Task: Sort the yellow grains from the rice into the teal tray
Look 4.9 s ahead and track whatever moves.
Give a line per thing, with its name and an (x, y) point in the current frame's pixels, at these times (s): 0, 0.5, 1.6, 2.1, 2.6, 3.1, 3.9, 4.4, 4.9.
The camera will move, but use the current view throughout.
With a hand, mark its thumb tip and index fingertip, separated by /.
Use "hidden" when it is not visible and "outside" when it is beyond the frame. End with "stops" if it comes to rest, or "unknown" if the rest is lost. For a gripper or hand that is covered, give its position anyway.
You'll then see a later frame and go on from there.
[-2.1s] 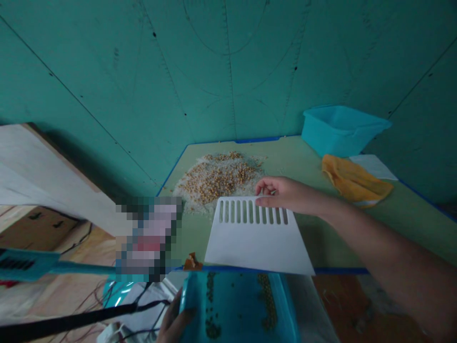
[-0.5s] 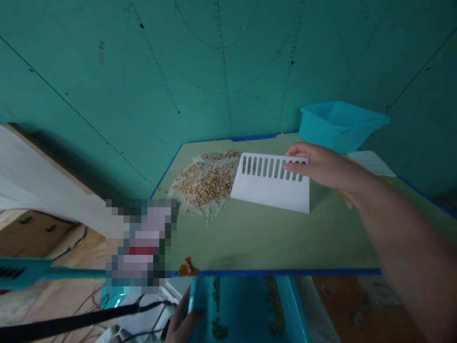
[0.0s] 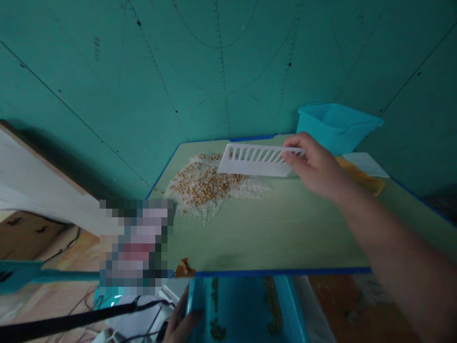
white slotted scraper: (258, 160) (233, 186) (229, 191) (227, 187) (227, 192) (231, 201) (227, 214) (227, 223) (228, 211)
teal tray with yellow grains: (244, 313) (245, 312) (245, 303) (250, 298) (255, 292) (271, 303) (259, 303) (250, 304) (239, 301)
right hand: (284, 154)/(282, 151) (264, 178)/(257, 180) (259, 185)/(252, 186) (258, 183)/(249, 183) (259, 184)/(249, 185) (260, 189)/(249, 190) (258, 197)/(249, 200) (258, 203)/(249, 206) (259, 195)/(250, 196)

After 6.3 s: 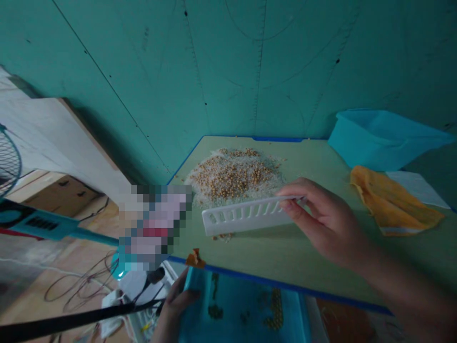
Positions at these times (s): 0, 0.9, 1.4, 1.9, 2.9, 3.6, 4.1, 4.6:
white slotted scraper: (250, 215) (250, 224) (251, 225) (249, 226) (254, 238) (257, 239) (275, 184) (247, 226)
right hand: (285, 207)/(276, 202) (284, 210)/(275, 204) (281, 208)/(273, 204) (279, 208)/(270, 206) (272, 210)/(273, 214) (270, 214)/(275, 215) (311, 172)/(313, 174) (265, 206)/(268, 206)

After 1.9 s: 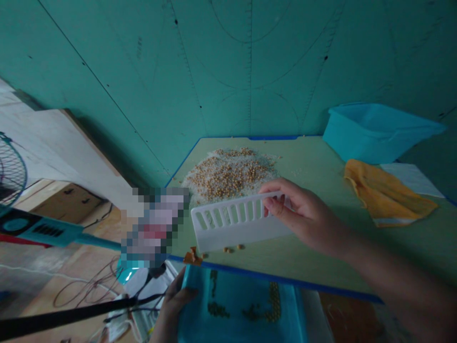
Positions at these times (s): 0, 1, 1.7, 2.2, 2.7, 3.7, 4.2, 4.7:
white slotted scraper: (239, 222) (247, 234) (249, 235) (264, 181) (239, 223) (281, 180) (265, 176) (263, 184)
left hand: (197, 286)/(197, 262) (200, 288)/(199, 265) (201, 287)/(200, 265) (202, 289)/(200, 268) (200, 289)/(199, 267) (202, 288)/(200, 273) (203, 288)/(201, 268) (202, 288)/(199, 272)
right hand: (268, 204)/(259, 202) (264, 206)/(265, 210) (261, 210)/(266, 211) (296, 167)/(300, 169) (256, 202)/(259, 202) (294, 161)/(300, 163) (289, 169)/(289, 167) (284, 178)/(284, 177)

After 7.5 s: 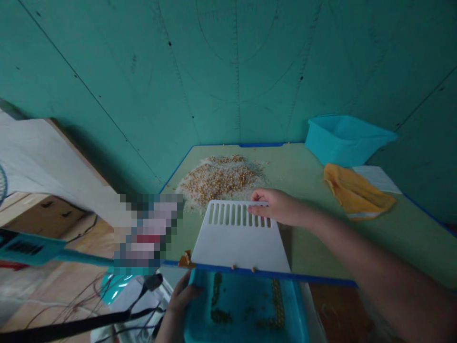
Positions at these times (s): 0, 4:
white slotted scraper: (241, 234) (252, 183)
right hand: (248, 210)/(254, 210) (263, 176)/(274, 170)

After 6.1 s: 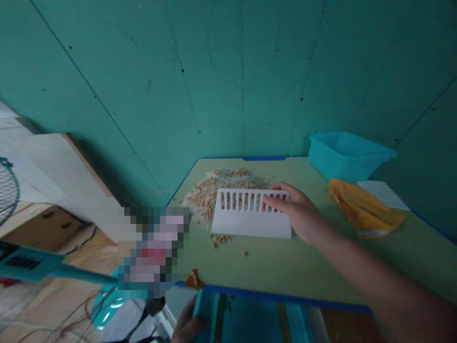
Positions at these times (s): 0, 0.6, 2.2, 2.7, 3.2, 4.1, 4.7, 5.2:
white slotted scraper: (252, 212) (246, 225) (245, 237) (245, 238) (247, 241) (251, 249) stops
teal tray with yellow grains: (251, 322) hidden (245, 325) (241, 316) (248, 329) (245, 333) stops
right hand: (263, 199)/(268, 196) (257, 209)/(263, 206) (255, 213)/(258, 208) (254, 215)/(257, 209) (256, 219)/(257, 216) (261, 226)/(262, 224) (260, 226)/(257, 222) (259, 226)/(256, 222)

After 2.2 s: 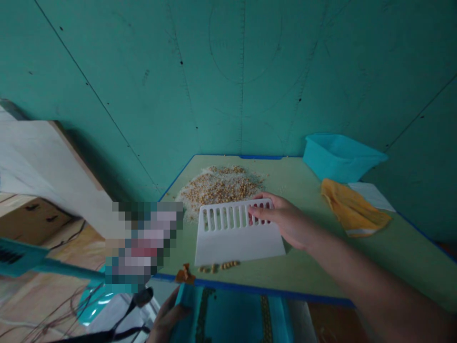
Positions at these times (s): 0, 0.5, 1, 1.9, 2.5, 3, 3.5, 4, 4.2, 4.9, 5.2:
white slotted scraper: (238, 232) (238, 233) (240, 236) (243, 244) (242, 244) (241, 244) (242, 245) (241, 246) (242, 246) (266, 189) (245, 225)
teal tray with yellow grains: (234, 318) (231, 310) (236, 323) (234, 326) (232, 329) (233, 329) (234, 331) (239, 332) stops
left hand: (190, 305)/(187, 287) (185, 298)/(179, 290) (189, 304)/(189, 288) (189, 303)/(178, 292) (189, 304)/(181, 293) (189, 309)/(179, 297) (189, 303)/(187, 285) (193, 304)/(191, 291) (193, 304)/(195, 288) (190, 306)/(190, 291) (192, 306)/(192, 289)
right hand: (249, 209)/(252, 204) (248, 210)/(251, 205) (249, 215)/(251, 212) (254, 222)/(255, 220) (253, 222)/(251, 218) (252, 222)/(249, 218) (252, 223)/(250, 218) (252, 222)/(249, 218) (253, 223)/(250, 219) (285, 174)/(285, 171) (256, 205)/(251, 199)

